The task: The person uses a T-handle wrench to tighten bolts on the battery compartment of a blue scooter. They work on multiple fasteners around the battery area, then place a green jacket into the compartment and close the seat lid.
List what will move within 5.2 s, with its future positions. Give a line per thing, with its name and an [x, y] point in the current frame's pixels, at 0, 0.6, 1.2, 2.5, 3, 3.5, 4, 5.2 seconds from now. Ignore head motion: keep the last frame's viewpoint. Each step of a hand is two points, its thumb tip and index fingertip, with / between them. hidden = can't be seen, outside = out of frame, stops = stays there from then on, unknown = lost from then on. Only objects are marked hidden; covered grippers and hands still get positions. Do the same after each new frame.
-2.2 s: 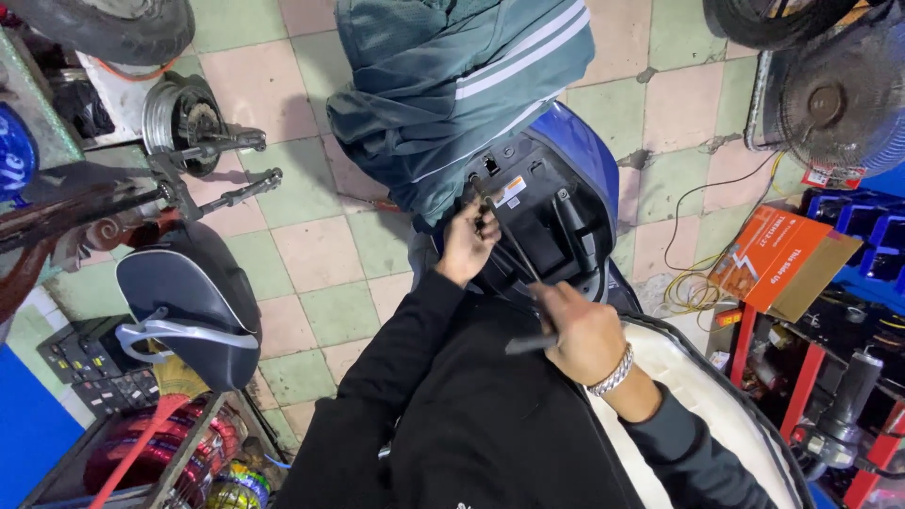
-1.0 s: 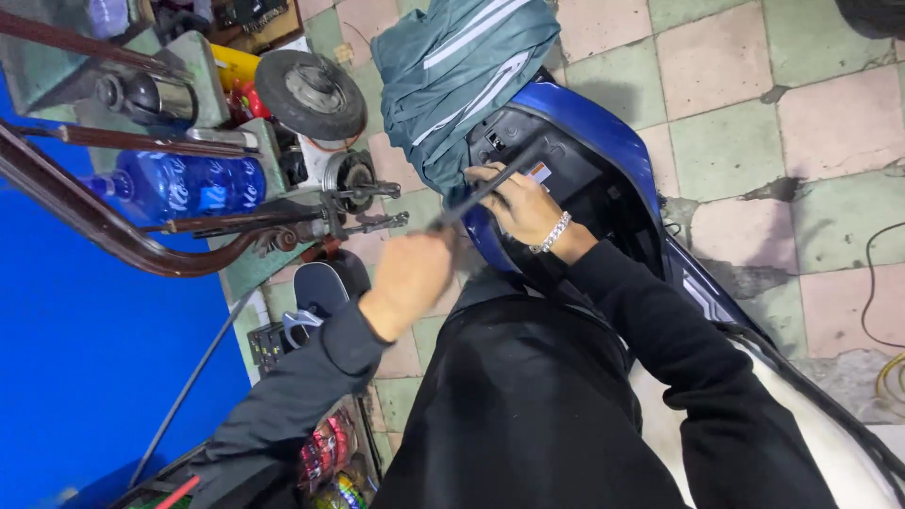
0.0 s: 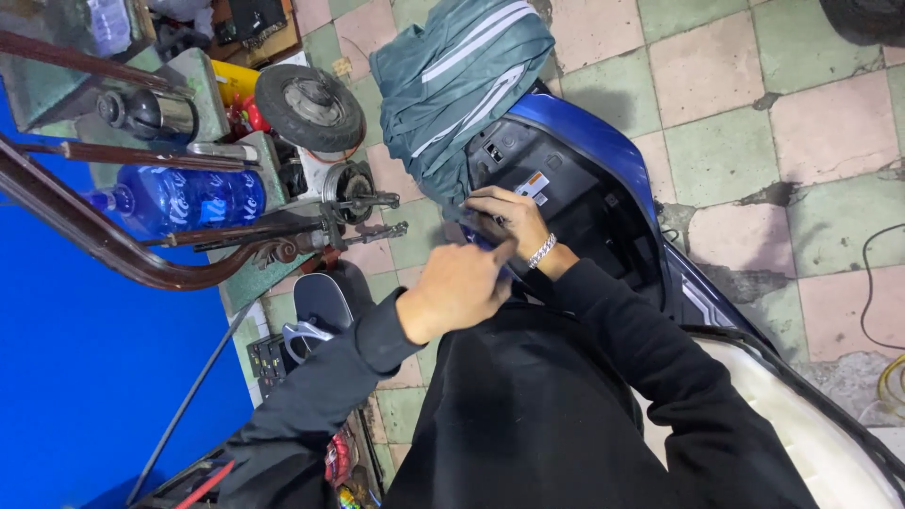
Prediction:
metal T-handle wrench: [488, 230] [484, 227] [486, 225] [478, 210] [481, 204] [481, 208] [489, 201] [450, 206]
left hand: [504, 281]/[507, 253] [532, 281]/[513, 251] [536, 277]/[508, 257] [479, 237]/[441, 254] [487, 253]/[450, 266] [499, 270]/[455, 277] [520, 222]/[464, 183] [425, 200]/[430, 186]
right hand: [474, 212]/[465, 206] [459, 220]/[461, 208] [464, 210]/[462, 199] [474, 196]/[469, 193] [466, 194]/[462, 179] [466, 193]/[463, 181] [480, 206]/[478, 198] [490, 199]/[471, 170]

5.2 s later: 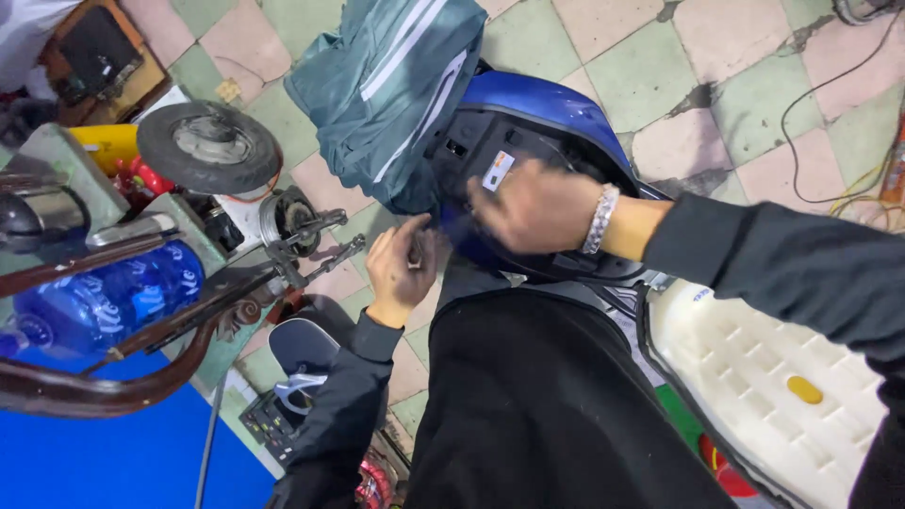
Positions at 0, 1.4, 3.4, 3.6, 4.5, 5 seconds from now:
metal T-handle wrench: [460, 230] [490, 201] [697, 335] [702, 388] [621, 358] [591, 313]
left hand: [426, 232]/[428, 216] [466, 174]/[479, 187] outside [646, 328]/[657, 333] [640, 260]/[630, 266] [616, 263]/[601, 267]
right hand: [503, 212]/[472, 186] [512, 193]/[513, 250] [736, 390]/[698, 426] [730, 431]/[690, 459] [639, 425]/[606, 433] [586, 351]/[583, 347]

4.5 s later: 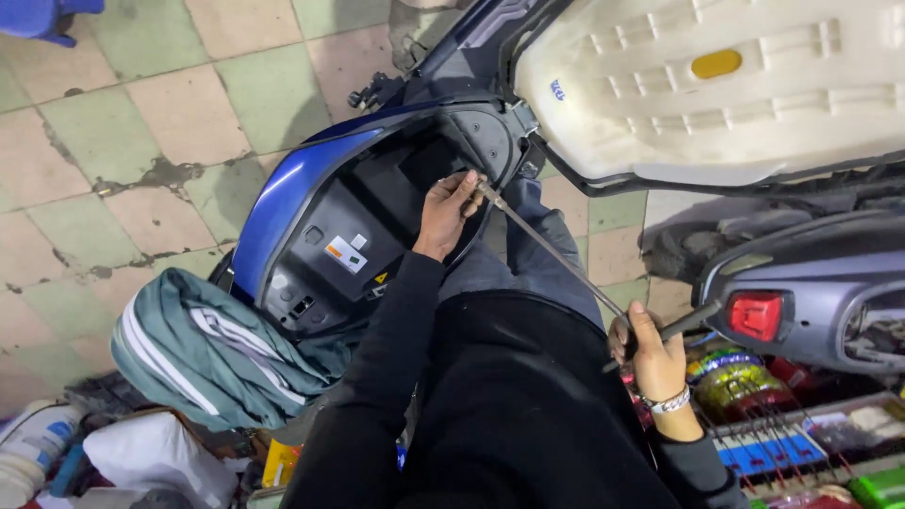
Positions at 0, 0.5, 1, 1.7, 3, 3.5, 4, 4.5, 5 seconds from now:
metal T-handle wrench: [563, 263] [521, 233] [513, 225] [511, 221] [476, 216] [492, 222] [469, 204] [499, 205] [512, 208]
left hand: [476, 174]/[484, 178] [492, 159]/[492, 172] [492, 161]/[489, 161] [468, 278]/[482, 295] [476, 260]/[492, 290] [517, 251]/[509, 265] [460, 222]/[458, 220] [539, 252]/[491, 259] [539, 242]/[495, 246]
right hand: [637, 297]/[623, 339] [539, 293]/[541, 280] [519, 270]/[525, 261] [525, 230]/[502, 194] [451, 200]/[446, 195] [482, 170]/[471, 177] [449, 193]/[441, 201] [473, 187]/[464, 195] [481, 186]/[474, 195]

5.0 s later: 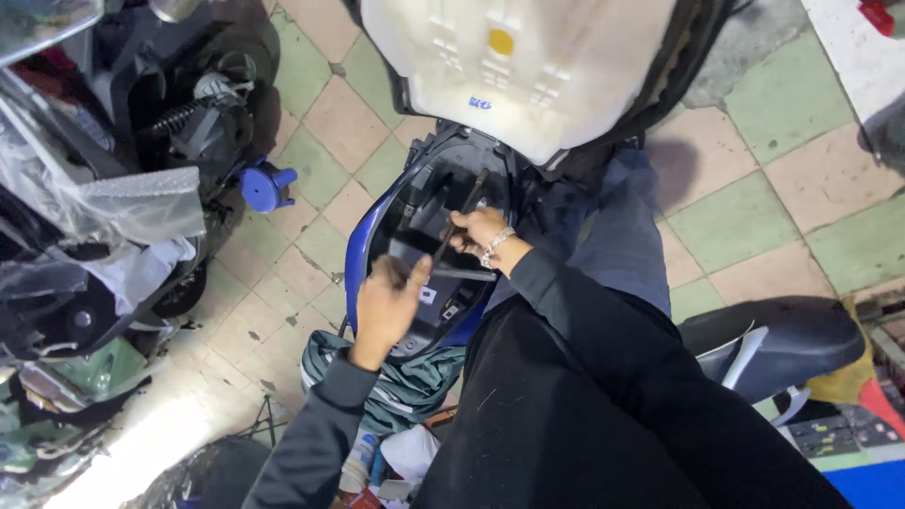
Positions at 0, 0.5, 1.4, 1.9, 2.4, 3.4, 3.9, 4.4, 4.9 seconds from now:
metal T-handle wrench: [452, 229] [452, 238] [446, 234] [447, 238] [448, 244] [465, 234] [468, 273] [455, 277] [435, 281]
left hand: [427, 264]/[411, 274] [433, 287]/[426, 276] [429, 286]/[426, 275] [442, 273]/[421, 271] [441, 292]/[427, 278] [372, 262]/[379, 242] [397, 219]/[408, 204] [391, 221]/[402, 203] [340, 235]/[348, 216]
right hand: [446, 214]/[448, 223] [449, 218]/[444, 225] [449, 214]/[446, 221] [434, 226]/[440, 231] [438, 230]/[442, 235] [459, 247]/[471, 249] [479, 305]/[493, 299] [469, 301]/[477, 316] [477, 292]/[471, 284]

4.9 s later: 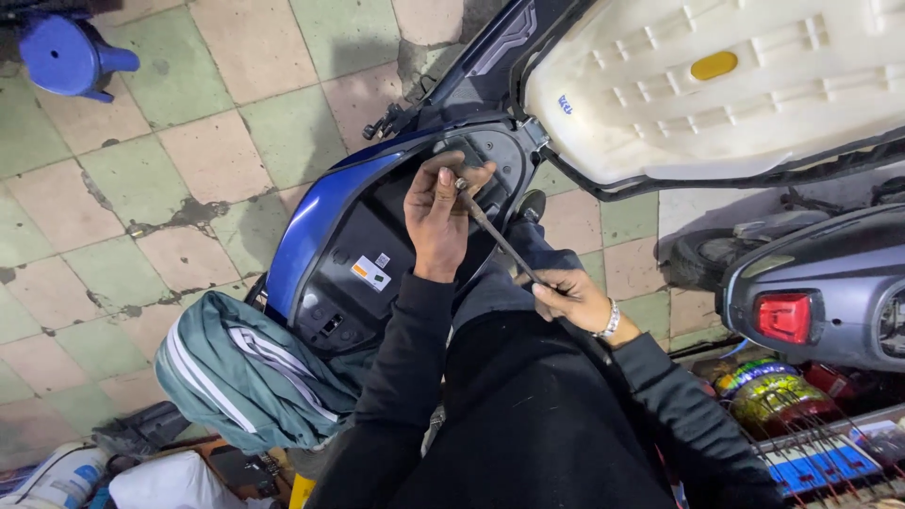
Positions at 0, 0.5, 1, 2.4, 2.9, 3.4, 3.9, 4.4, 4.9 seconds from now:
metal T-handle wrench: [520, 263] [548, 275] [576, 290] [503, 221] [489, 214] [488, 219] [486, 210] [485, 207] [490, 195]
left hand: [446, 172]/[461, 154] [540, 222]/[544, 185] [494, 331]/[490, 314] [482, 155]/[479, 156] [469, 158]/[466, 171] [444, 276]/[453, 287] [505, 222]/[487, 234] [524, 215]/[484, 252] [531, 242]/[491, 218]
right hand: [534, 286]/[518, 277] [541, 287]/[526, 284] [563, 290]/[551, 288] [495, 222]/[492, 240] [485, 206]/[470, 211] [476, 198]/[467, 205] [470, 189]/[466, 196] [459, 180]/[455, 184] [465, 175]/[461, 178]

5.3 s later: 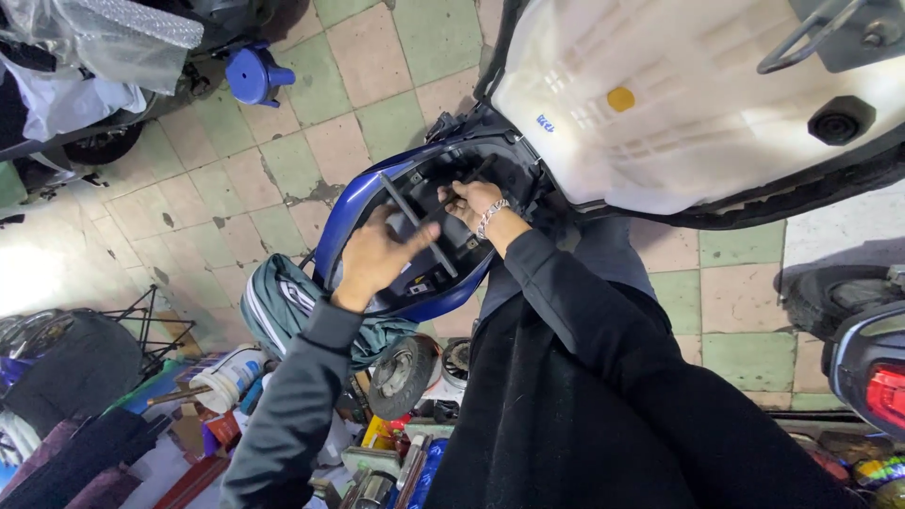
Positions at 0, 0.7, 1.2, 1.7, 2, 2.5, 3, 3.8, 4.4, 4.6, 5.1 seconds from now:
left hand: [434, 236]/[404, 216] [415, 206]/[422, 261] [431, 231]/[411, 234] [436, 236]/[413, 231] [419, 227]/[412, 235] [416, 240]/[411, 220] [412, 231]/[425, 213] [415, 230]/[412, 235] [418, 232]/[428, 220] [418, 223]/[425, 243] [424, 236]/[415, 219]

